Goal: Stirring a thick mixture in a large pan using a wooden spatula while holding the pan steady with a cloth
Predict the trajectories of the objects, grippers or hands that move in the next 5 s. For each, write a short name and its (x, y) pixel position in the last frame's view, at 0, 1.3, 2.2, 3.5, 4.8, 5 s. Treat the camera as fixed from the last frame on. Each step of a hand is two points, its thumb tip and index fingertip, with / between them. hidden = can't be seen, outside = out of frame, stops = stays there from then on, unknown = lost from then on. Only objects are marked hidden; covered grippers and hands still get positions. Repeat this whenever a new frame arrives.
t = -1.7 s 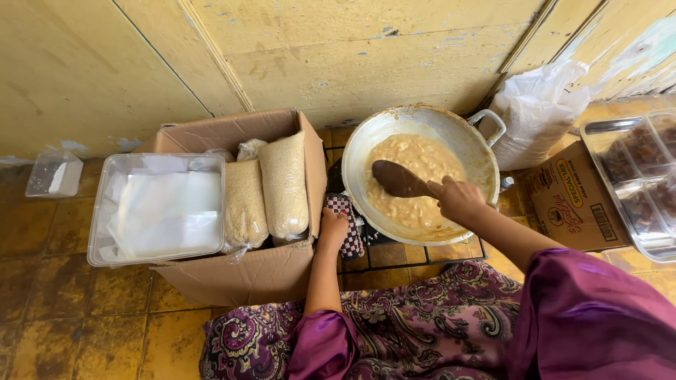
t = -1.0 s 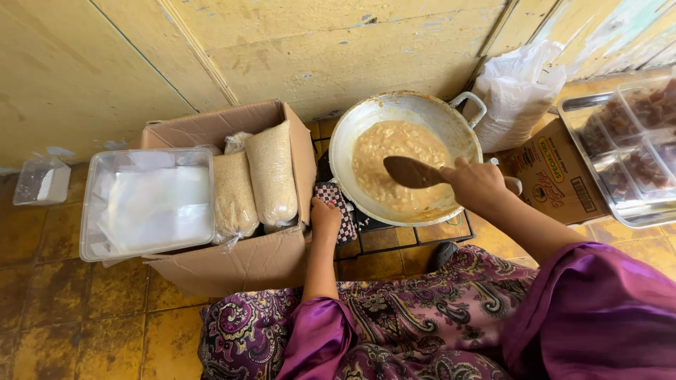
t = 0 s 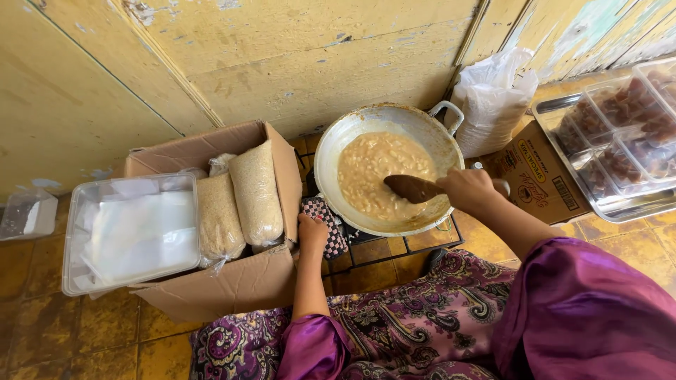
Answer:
wooden spatula: (426, 189) (447, 167) (474, 162) (449, 182) (418, 166) (423, 181)
right hand: (452, 188)/(443, 191) (474, 170)/(464, 171) (500, 160)/(508, 168) (469, 192)/(473, 189) (444, 183)/(445, 181) (445, 190)/(451, 188)

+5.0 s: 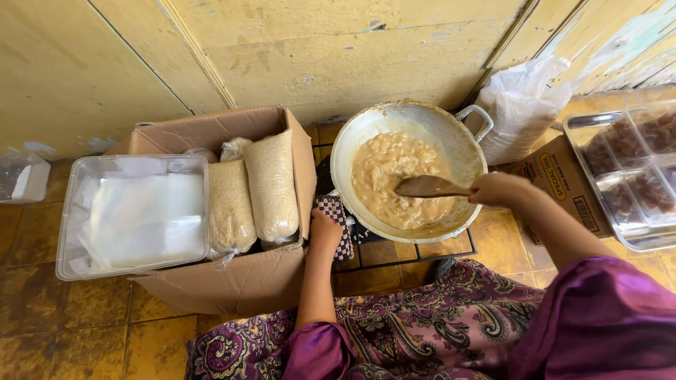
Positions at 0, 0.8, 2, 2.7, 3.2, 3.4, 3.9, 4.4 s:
wooden spatula: (441, 188) (470, 171) (475, 148) (471, 151) (474, 145) (469, 153) (478, 141) (484, 132)
right hand: (465, 200)/(470, 198) (503, 190)/(496, 180) (509, 170)/(502, 149) (503, 170)/(496, 151) (506, 164)/(502, 148) (503, 172)/(495, 154) (511, 161)/(506, 143) (520, 157)/(513, 136)

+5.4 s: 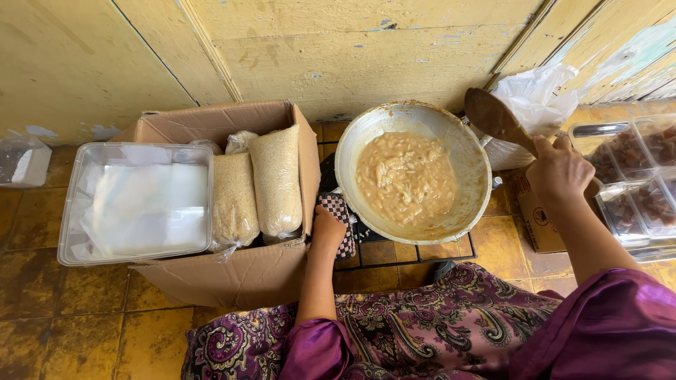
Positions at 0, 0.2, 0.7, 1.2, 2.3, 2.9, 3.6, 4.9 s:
wooden spatula: (510, 127) (510, 126) (505, 129) (507, 124) (447, 174) (445, 175) (411, 189) (478, 149)
right hand: (545, 161)/(537, 139) (546, 162)/(538, 138) (541, 158)/(531, 139) (547, 159)/(536, 140) (472, 189)/(466, 185) (474, 192)/(470, 184) (433, 207)/(433, 207) (509, 155)/(506, 154)

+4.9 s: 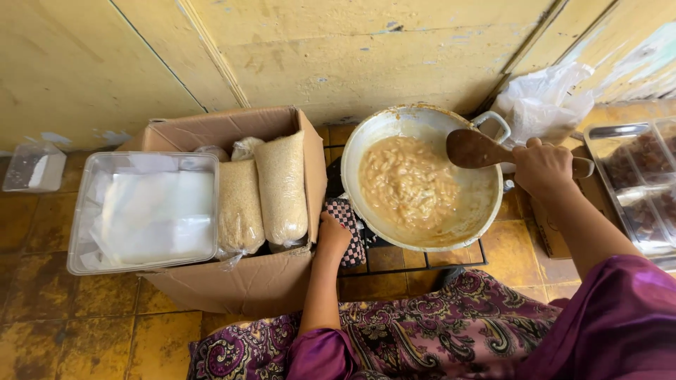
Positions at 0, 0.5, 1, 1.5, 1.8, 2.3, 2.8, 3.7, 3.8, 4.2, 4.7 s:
wooden spatula: (491, 153) (476, 144) (490, 160) (479, 171) (473, 185) (482, 184) (454, 205) (441, 202) (441, 205) (441, 197) (441, 198)
right hand: (524, 160)/(521, 158) (506, 151)/(496, 144) (525, 156)/(517, 158) (518, 173)/(509, 175) (494, 195)/(491, 198) (527, 194)/(511, 188) (498, 208)/(481, 197) (485, 208)/(472, 195) stops

